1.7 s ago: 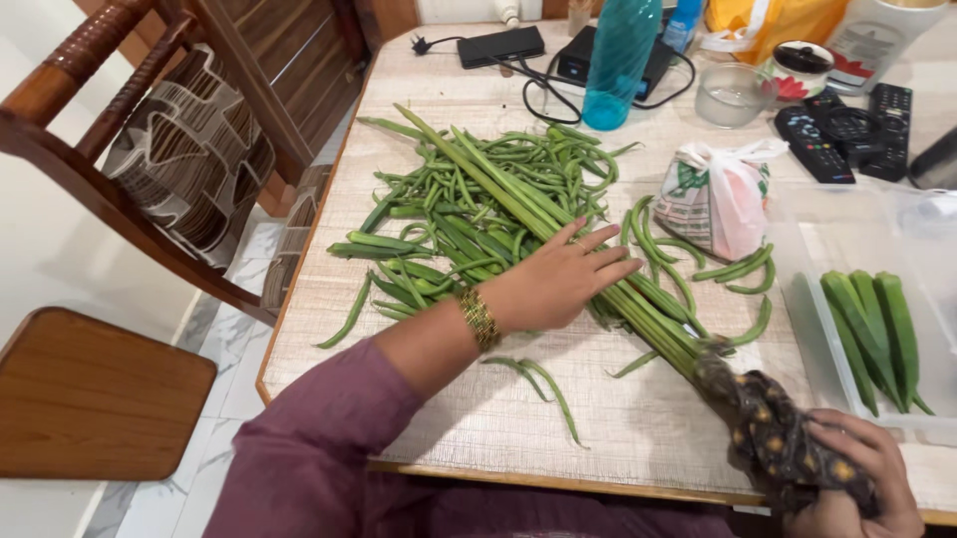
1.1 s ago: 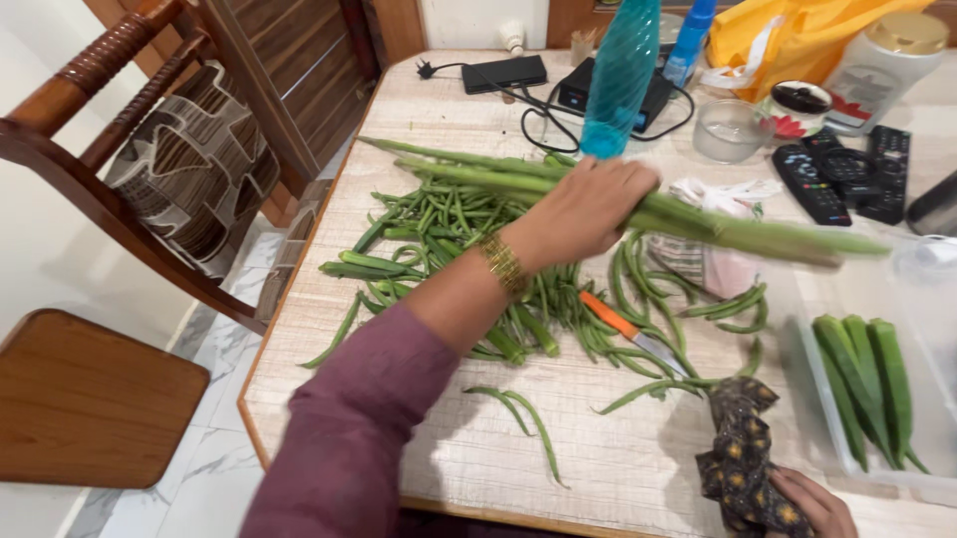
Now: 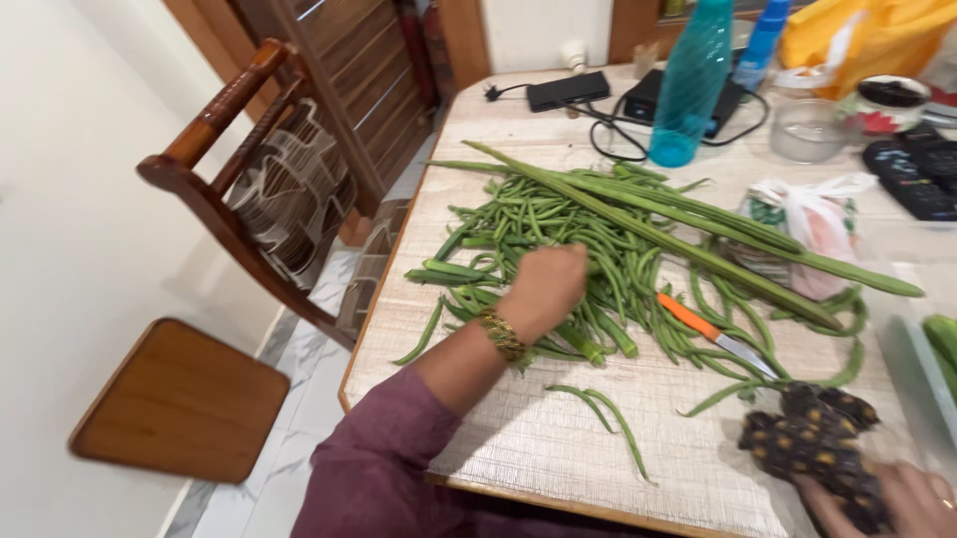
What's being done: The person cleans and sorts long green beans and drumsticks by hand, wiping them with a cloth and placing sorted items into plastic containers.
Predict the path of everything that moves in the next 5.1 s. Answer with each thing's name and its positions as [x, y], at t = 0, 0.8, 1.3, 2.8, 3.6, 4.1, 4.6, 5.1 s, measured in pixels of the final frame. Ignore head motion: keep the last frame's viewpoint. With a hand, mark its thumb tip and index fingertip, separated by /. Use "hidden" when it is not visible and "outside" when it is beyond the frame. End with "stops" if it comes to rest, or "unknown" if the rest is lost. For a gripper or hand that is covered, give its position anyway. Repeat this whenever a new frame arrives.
dark cloth with yellow spots: [815, 453] [608, 307] [767, 242] [665, 285] [705, 277] [643, 297] [612, 302] [660, 283]
green okra pod: hidden hidden [585, 273] [645, 298] [613, 277] [604, 291] [570, 314] [616, 341]
left hand: [572, 269]/[574, 263] [583, 305]/[602, 313] [542, 266]/[542, 295] [617, 336]/[612, 345] [605, 324]/[586, 332] [576, 297]/[569, 307] [532, 265]/[541, 304] [601, 331]/[605, 364]
right hand: [803, 483]/[844, 454] [600, 329]/[579, 267] [748, 271]/[743, 214] [685, 255]/[664, 262] [709, 255]/[695, 255] [628, 293]/[619, 293] [592, 313]/[583, 304] [645, 302]/[646, 299]

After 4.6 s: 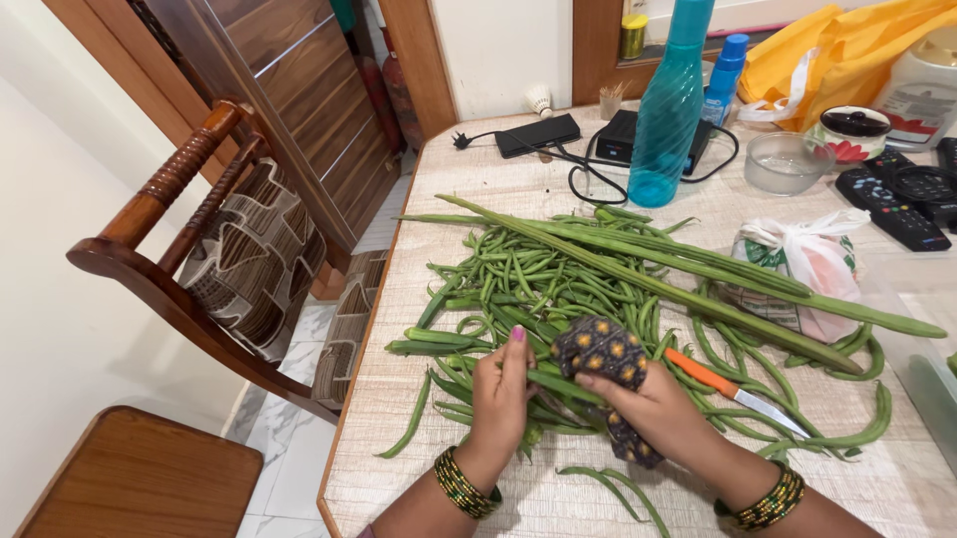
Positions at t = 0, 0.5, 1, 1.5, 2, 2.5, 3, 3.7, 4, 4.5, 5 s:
dark cloth with yellow spots: [610, 377] [657, 347] [655, 344] [610, 367] [611, 360] [705, 445] [753, 484] [753, 484] [753, 484] [730, 488] [756, 481]
green okra pod: [562, 386] [617, 411] [620, 380] [591, 391] [576, 358] [561, 327] [694, 319] outside hidden hidden hidden
green okra pod: hidden hidden hidden hidden hidden hidden hidden hidden hidden [586, 418] [607, 403]
left hand: [514, 336]/[529, 378] [602, 406]/[611, 440] [602, 398]/[599, 409] [602, 401]/[603, 413] [595, 389]/[600, 409] [552, 350]/[568, 356] [605, 408]/[616, 420] [609, 407]/[609, 426] [637, 493]/[653, 463] [602, 417]/[598, 400] [625, 427]/[618, 374]
right hand: [587, 383]/[574, 371] [640, 361]/[639, 356] [644, 353]/[642, 350] [609, 375]/[616, 343] [627, 374]/[617, 343] [696, 462]/[662, 403] [712, 316]/[693, 310] outside [809, 389]/[800, 344] [667, 444]/[678, 421] [636, 419]/[631, 385]

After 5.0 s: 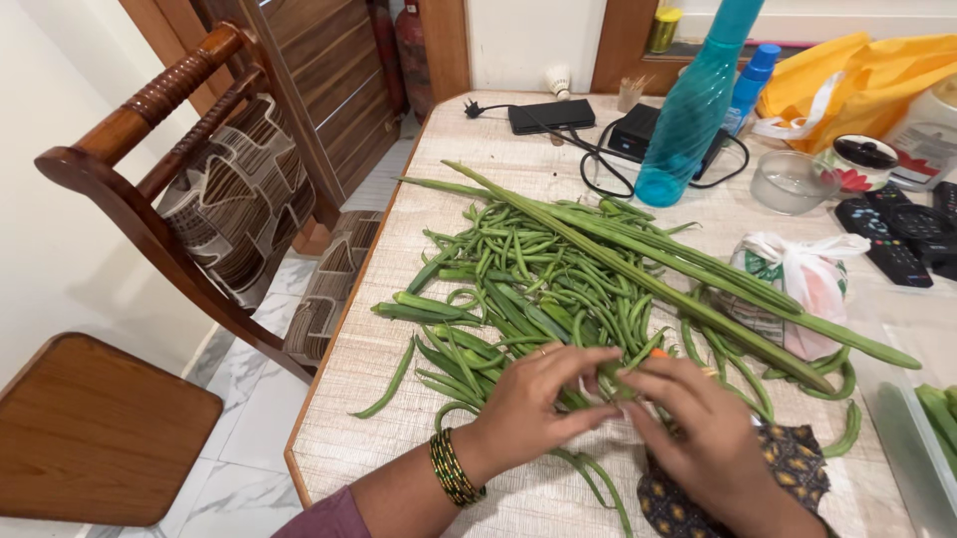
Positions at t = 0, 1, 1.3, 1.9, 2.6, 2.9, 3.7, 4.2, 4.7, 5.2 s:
dark cloth with yellow spots: [740, 481] [609, 434] [634, 461] [675, 422] [603, 390] [614, 391] [644, 377] [688, 361] [656, 360] [614, 397]
green okra pod: [601, 387] hidden hidden [600, 354] hidden hidden [608, 383] [609, 325] [609, 378] hidden
left hand: [614, 413]/[616, 360] [585, 370]/[591, 386] [599, 386]/[592, 411] [567, 345]/[569, 379] [583, 376]/[581, 410] [591, 375]/[585, 414] [591, 374]/[575, 408] [565, 352]/[561, 369] [578, 376]/[572, 405] [578, 384]/[576, 410]
right hand: [628, 406]/[630, 372] [580, 429]/[602, 361] [641, 436]/[627, 389] [680, 398]/[660, 326] [603, 400]/[585, 354] [621, 387]/[607, 359] [648, 367]/[632, 343] [667, 364]/[688, 322] [686, 341]/[687, 330] [628, 411]/[584, 373]

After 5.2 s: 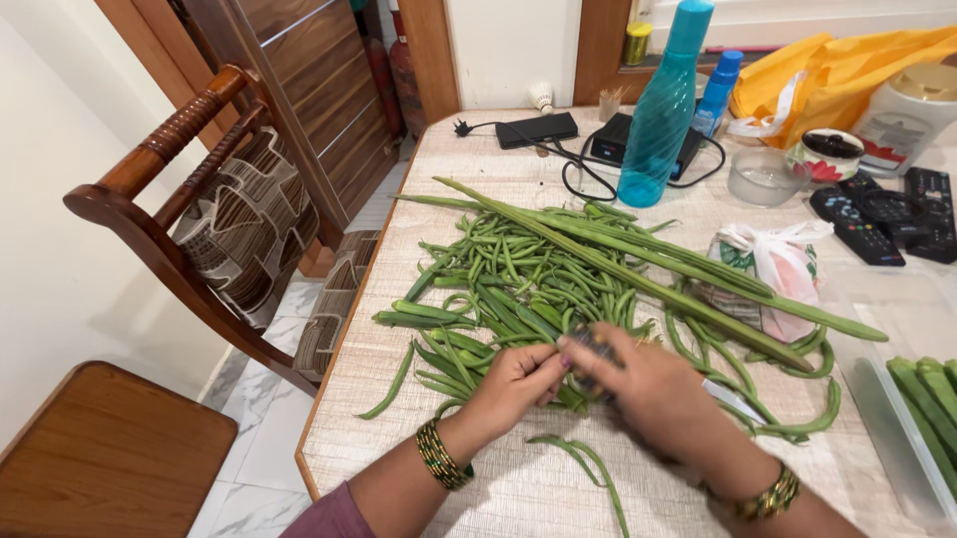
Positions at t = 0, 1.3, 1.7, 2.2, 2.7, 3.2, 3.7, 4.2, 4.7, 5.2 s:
dark cloth with yellow spots: [598, 366] [677, 498] [681, 477] [681, 477] [681, 477] [665, 467] [659, 430] [633, 394] [629, 379] [628, 417]
green okra pod: hidden [574, 315] [613, 371] outside hidden hidden hidden hidden hidden hidden
green okra pod: hidden hidden hidden hidden hidden [520, 337] [543, 309] [567, 353] [574, 359] [582, 366]
left hand: [564, 357]/[564, 382] [559, 348]/[552, 350] [588, 383]/[588, 396] [568, 361]/[574, 361] [522, 306]/[521, 299] [538, 348]/[535, 333] [540, 320]/[531, 301] [569, 362]/[574, 348] [562, 347]/[562, 363] [594, 377]/[573, 367]
right hand: [611, 378]/[567, 345] [619, 455]/[595, 377] [650, 367]/[642, 343] outside unknown

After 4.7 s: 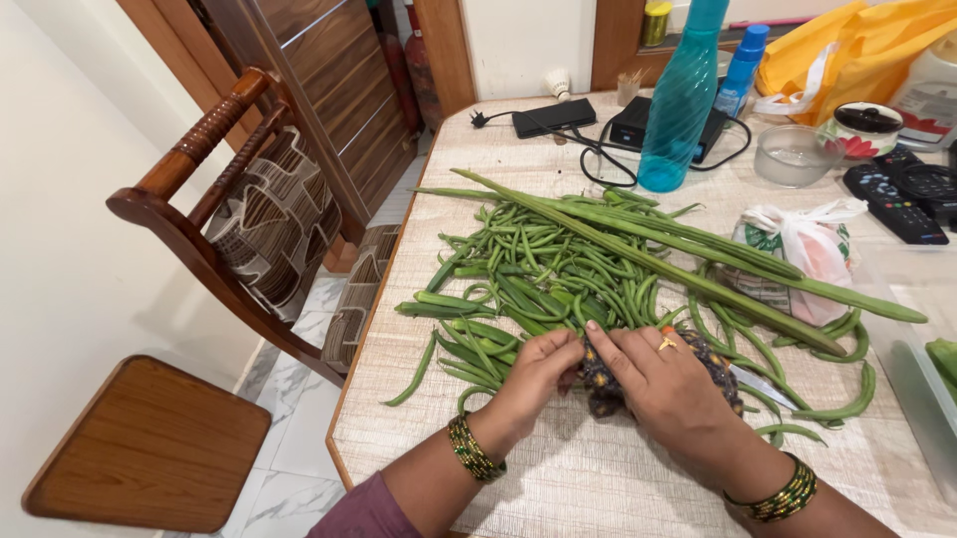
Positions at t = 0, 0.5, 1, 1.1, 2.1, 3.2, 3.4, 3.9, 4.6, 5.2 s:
dark cloth with yellow spots: [650, 377] [649, 416] [597, 393] [621, 409] [602, 404] [645, 394] [704, 423] [681, 430] [681, 430] [649, 430]
green okra pod: [594, 357] [601, 364] hidden hidden [577, 355] [588, 342] [489, 269] [718, 329] outside hidden
left hand: [581, 346]/[581, 361] [614, 375]/[593, 365] [595, 346]/[582, 375] [605, 359]/[586, 380] [567, 326]/[548, 362] [558, 331]/[561, 324] [453, 275]/[459, 267] [583, 361]/[590, 321] [625, 423]/[632, 395] [513, 313]/[527, 296]
right hand: [624, 381]/[595, 320] [626, 361]/[615, 358] [603, 382]/[618, 363] [621, 364]/[626, 363] [606, 401]/[625, 382] [626, 398]/[606, 337] [649, 426]/[622, 360] [726, 346]/[724, 320] outside [680, 421]/[655, 384]

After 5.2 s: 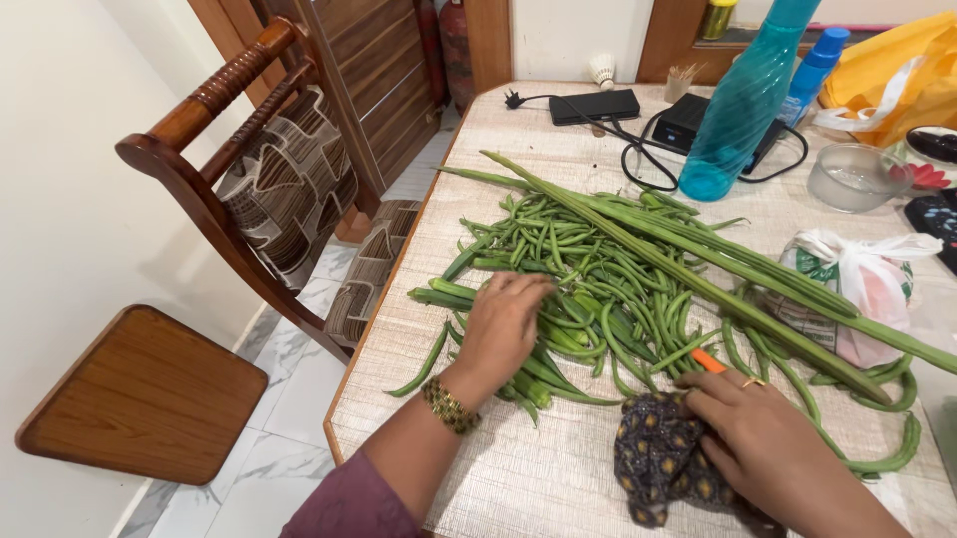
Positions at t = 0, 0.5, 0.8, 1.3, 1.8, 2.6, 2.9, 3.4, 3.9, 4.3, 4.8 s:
dark cloth with yellow spots: [676, 456] [661, 467] [736, 349] [684, 319] [638, 364] [687, 331] [692, 333] outside [734, 336] [918, 322] [676, 444]
long green okra pod: hidden hidden [558, 289] [592, 261] [619, 269] [663, 281] [698, 269] [736, 371] [704, 327] [659, 302] [657, 293]
left hand: [537, 309]/[554, 293] [525, 293]/[537, 274] [540, 303]/[530, 271] [560, 256]/[570, 280] [605, 303]/[622, 330] [596, 316]/[615, 337] [635, 350]/[654, 353] [691, 407]/[665, 418] [679, 376]/[649, 391] [638, 344]/[626, 357] [621, 321]/[609, 339]
right hand: [704, 447]/[681, 404] [667, 423]/[676, 396] [752, 277]/[775, 274] [667, 315]/[706, 285] [644, 336]/[622, 287] [707, 300]/[736, 267] [663, 319]/[694, 285] [953, 250]/outside [722, 298]/[720, 283] [927, 276]/[919, 262] [715, 356]/[721, 303]

